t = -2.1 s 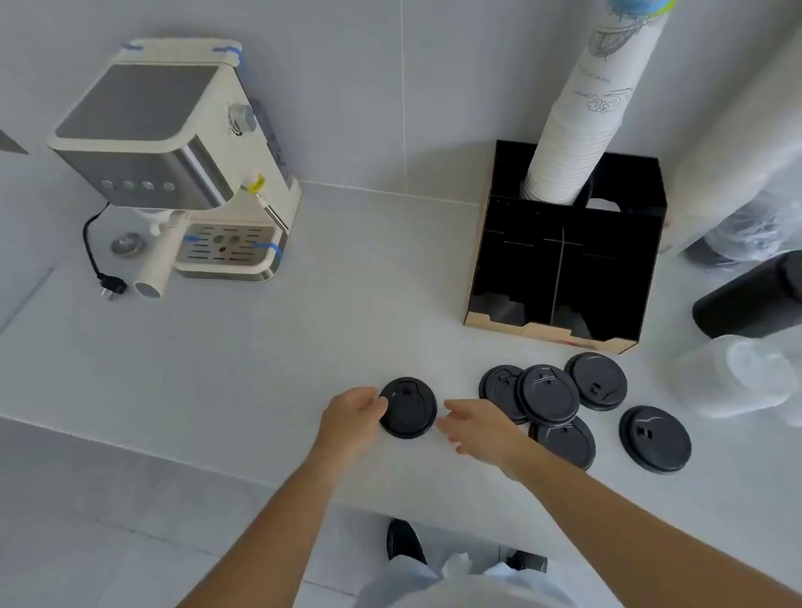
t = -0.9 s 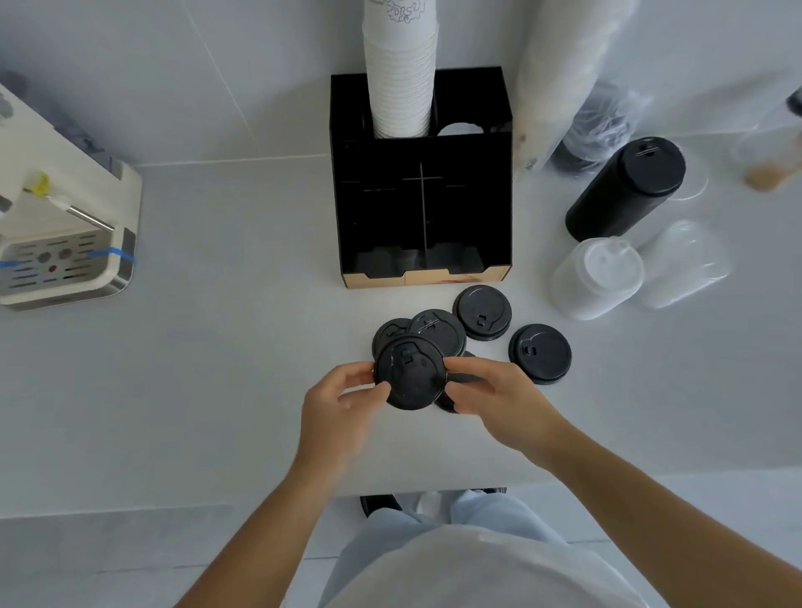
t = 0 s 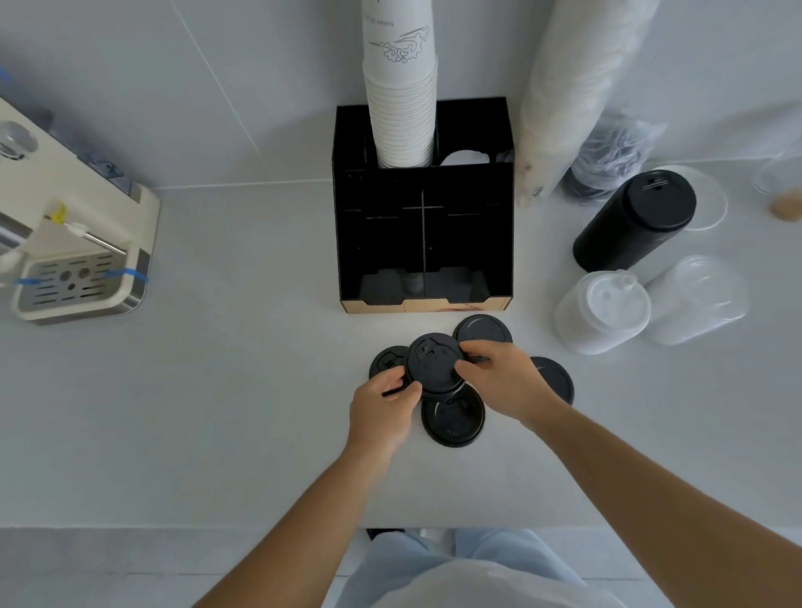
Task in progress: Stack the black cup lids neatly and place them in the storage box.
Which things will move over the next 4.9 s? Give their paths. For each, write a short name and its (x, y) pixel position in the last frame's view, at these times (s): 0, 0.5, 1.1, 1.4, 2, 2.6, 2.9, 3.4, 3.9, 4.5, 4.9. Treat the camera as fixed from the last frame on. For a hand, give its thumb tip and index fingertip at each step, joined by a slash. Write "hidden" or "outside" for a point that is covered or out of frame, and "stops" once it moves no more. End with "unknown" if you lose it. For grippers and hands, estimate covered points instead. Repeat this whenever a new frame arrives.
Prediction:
black cup lid: (435, 362) (434, 366) (441, 403) (446, 413) (455, 425) (467, 430) (469, 439) (456, 414) (528, 416) (545, 386) (536, 399)
left hand: (419, 383)/(412, 366) (422, 386)/(430, 376) (420, 405)/(414, 398) (425, 421)/(418, 406) (429, 427)/(424, 414) (446, 437)/(441, 417) (446, 449)/(444, 429) (435, 420)/(438, 406) (504, 423)/(493, 407) (526, 397)/(527, 400) (514, 417)/(522, 413)
right hand: (462, 360)/(455, 351) (463, 360)/(455, 344) (466, 403)/(472, 396) (470, 422)/(475, 405) (478, 428)/(480, 411) (493, 425)/(488, 408) (497, 435)/(492, 414) (484, 407)/(474, 401) (556, 407)/(546, 388) (563, 375)/(549, 358) (559, 384)/(547, 371)

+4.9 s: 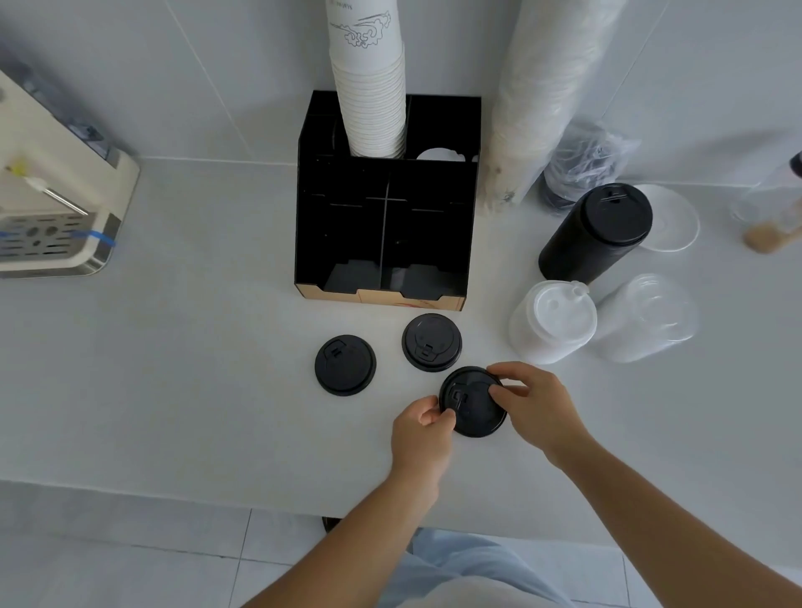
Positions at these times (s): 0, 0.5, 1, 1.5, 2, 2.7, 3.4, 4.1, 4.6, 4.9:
black cup lid: (472, 401) (451, 359) (434, 338) (436, 342) (386, 360) (344, 362) (351, 364) (347, 364) (351, 337) (349, 308)
left hand: (450, 417)/(455, 413) (435, 382)/(429, 373) (427, 362)/(418, 361) (428, 366)/(430, 369) (364, 372)/(360, 359) (315, 353)/(314, 349) (322, 344)/(328, 347) (320, 377)/(306, 396) (320, 345)/(325, 346) (314, 312)/(305, 303)
right hand: (498, 389)/(487, 374) (465, 347)/(463, 330) (441, 326)/(435, 306) (442, 334)/(441, 316) (397, 361)/(408, 347) (353, 349)/(366, 349) (358, 342)/(361, 345) (357, 345)/(362, 357) (363, 331)/(367, 328) (361, 297)/(373, 288)

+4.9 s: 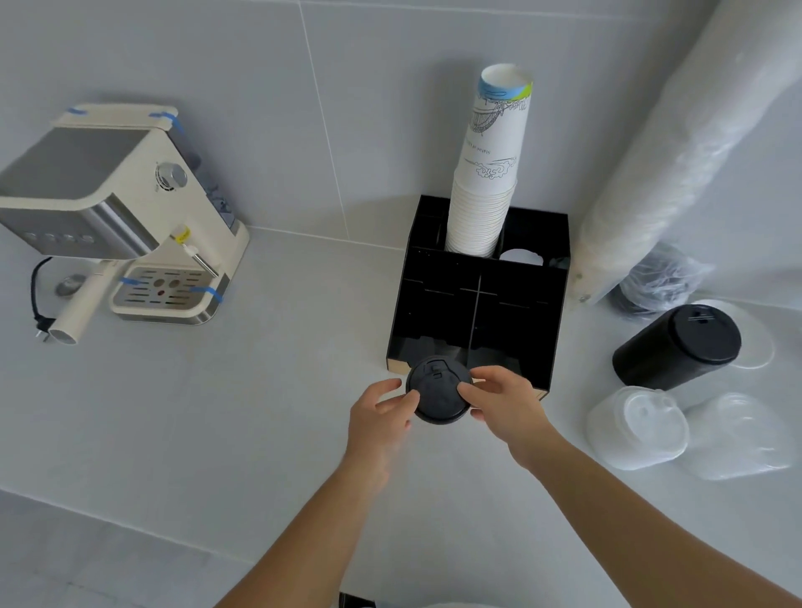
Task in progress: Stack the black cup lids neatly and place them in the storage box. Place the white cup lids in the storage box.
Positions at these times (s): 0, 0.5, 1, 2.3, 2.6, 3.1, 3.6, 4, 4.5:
black cup lid: (440, 389) (437, 334) (427, 331) (421, 337) stops
stack of white cup lids: (638, 427) (638, 427) (638, 427) (638, 427) (638, 427) (638, 427) (638, 427) (638, 427) (656, 421)
left hand: (416, 391)/(404, 380) (419, 344)/(430, 354) (401, 308)/(408, 334) (383, 334)/(411, 343) (430, 328)/(455, 335) (557, 358)/(570, 368) (572, 395)/(577, 407) (605, 407)/(587, 403) (650, 415)/(634, 414)
right hand: (460, 382)/(468, 374) (455, 326)/(453, 328) (433, 281)/(444, 304) (538, 301)/(505, 312) (651, 325)/(606, 329) outside (780, 483)/(745, 477) (700, 456)/(691, 449) (676, 436)/(659, 433)

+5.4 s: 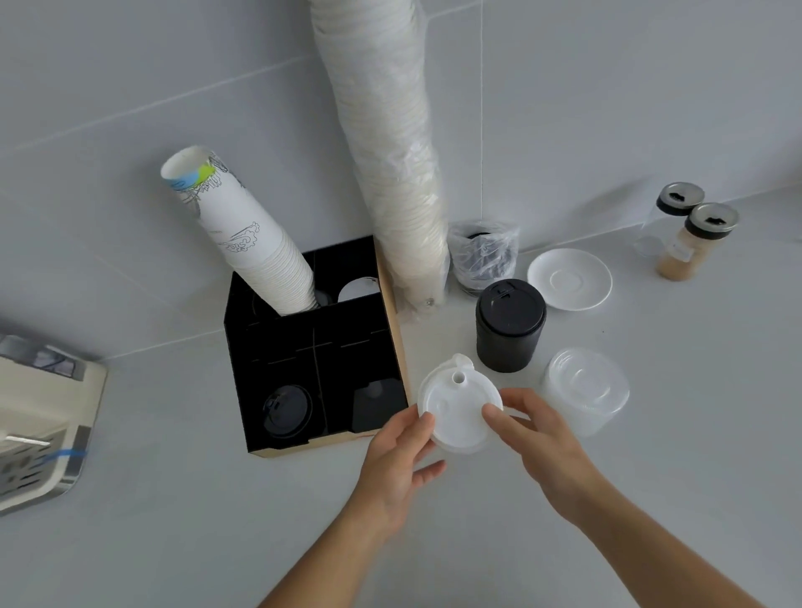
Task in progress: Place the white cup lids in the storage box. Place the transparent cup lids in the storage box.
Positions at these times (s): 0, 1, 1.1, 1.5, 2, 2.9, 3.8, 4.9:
stack of white cup lids: (459, 404) (328, 271) (327, 259) (330, 253) (332, 251) (341, 267) (346, 274) (346, 274)
left hand: (435, 413)/(436, 404) (317, 295)/(319, 295) (317, 280)/(317, 277) (312, 255)/(320, 260) (313, 251)/(323, 256) (332, 281)/(336, 289) (270, 300)/(283, 292) (451, 354)/(468, 348)
right hand: (486, 407)/(485, 393) (341, 252)/(338, 261) (339, 239)/(330, 245) (340, 245)/(333, 251) (342, 242)/(338, 252) (355, 270)/(360, 280) (377, 240)/(366, 252) (718, 313)/(687, 310)

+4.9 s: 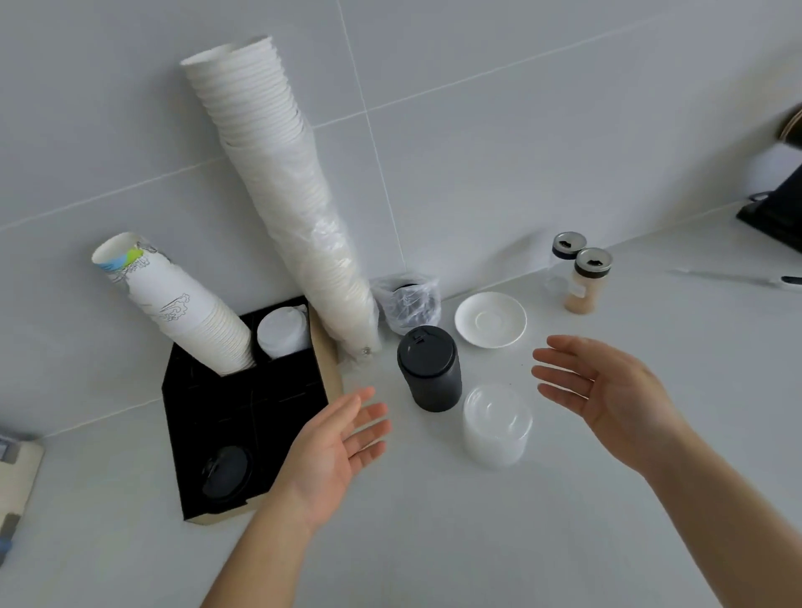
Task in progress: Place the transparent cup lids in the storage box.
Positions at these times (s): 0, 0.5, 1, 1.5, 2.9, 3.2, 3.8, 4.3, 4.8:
stack of transparent cup lids: (497, 424) (497, 424) (492, 424) (490, 425) (286, 491) (276, 475) (282, 431) (291, 434) (292, 434)
left hand: (357, 400)/(376, 393) (444, 407)/(448, 408) (479, 417)/(476, 422) (474, 423)/(476, 427) (240, 522)/(266, 500) (234, 505)/(249, 487) (248, 450)/(269, 445) (248, 439)/(270, 443) (201, 484)/(237, 477)
right hand: (570, 345)/(549, 345) (555, 394)/(546, 394) (508, 420)/(514, 416) (506, 422)/(510, 414) (291, 493)/(300, 464) (286, 471)/(285, 448) (282, 417)/(277, 406) (286, 416)/(311, 399) (297, 416)/(309, 409)

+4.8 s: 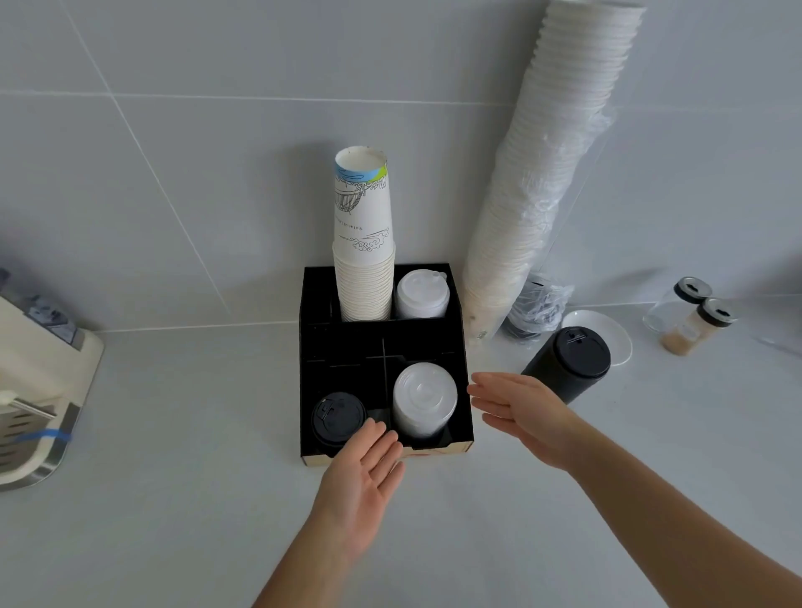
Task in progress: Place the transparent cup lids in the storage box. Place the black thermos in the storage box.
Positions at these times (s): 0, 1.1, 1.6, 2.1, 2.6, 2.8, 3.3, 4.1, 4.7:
black thermos: (570, 362) (570, 362) (568, 364) (569, 363) (579, 362) (580, 363) (576, 365) (427, 393) (362, 392)
left hand: (375, 425)/(387, 426) (492, 399)/(500, 408) (578, 351)/(545, 357) (577, 348)/(568, 370) (563, 349)/(567, 360) (555, 351)/(559, 360) (529, 365)/(545, 372) (365, 424)/(393, 428) (314, 433)/(334, 427)
right hand: (477, 381)/(470, 377) (649, 372)/(630, 377) (589, 341)/(579, 334) (591, 342)/(579, 340) (611, 344)/(595, 343) (616, 345)/(600, 345) (619, 345)/(599, 338) (449, 365)/(436, 361) (367, 360)/(356, 357)

